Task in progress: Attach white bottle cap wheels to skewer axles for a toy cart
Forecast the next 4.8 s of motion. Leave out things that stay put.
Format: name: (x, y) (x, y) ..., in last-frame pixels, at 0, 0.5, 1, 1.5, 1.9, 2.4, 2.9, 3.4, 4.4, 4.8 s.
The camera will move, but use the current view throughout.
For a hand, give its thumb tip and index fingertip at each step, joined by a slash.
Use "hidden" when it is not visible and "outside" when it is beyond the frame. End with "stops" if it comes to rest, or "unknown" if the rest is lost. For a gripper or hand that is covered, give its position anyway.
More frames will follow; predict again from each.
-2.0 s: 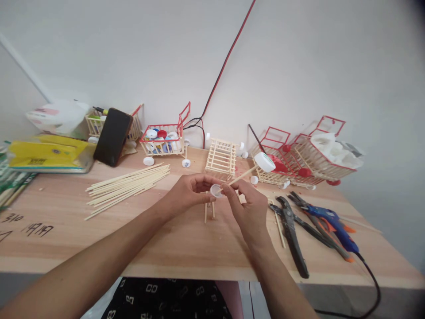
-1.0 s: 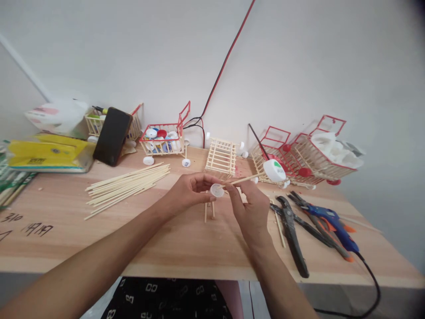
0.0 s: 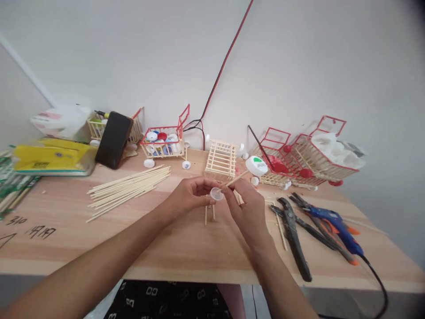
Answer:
skewer axle with white bottle cap wheels: (236, 179) (234, 174) (216, 166) (211, 172) (211, 174) (214, 173) (215, 175) stops
left hand: (219, 204)/(221, 188) (220, 202)/(223, 186) (203, 193)/(210, 177) (195, 195)/(202, 175) (196, 193)/(201, 177) (195, 190)/(201, 176) (196, 193)/(202, 178) (197, 194)/(202, 179) stops
right hand: (224, 187)/(224, 195) (224, 181)/(225, 190) (207, 172)/(207, 179) (199, 177)/(201, 183) (199, 178)/(199, 185) (203, 175)/(199, 181) (205, 177)/(200, 182) stops

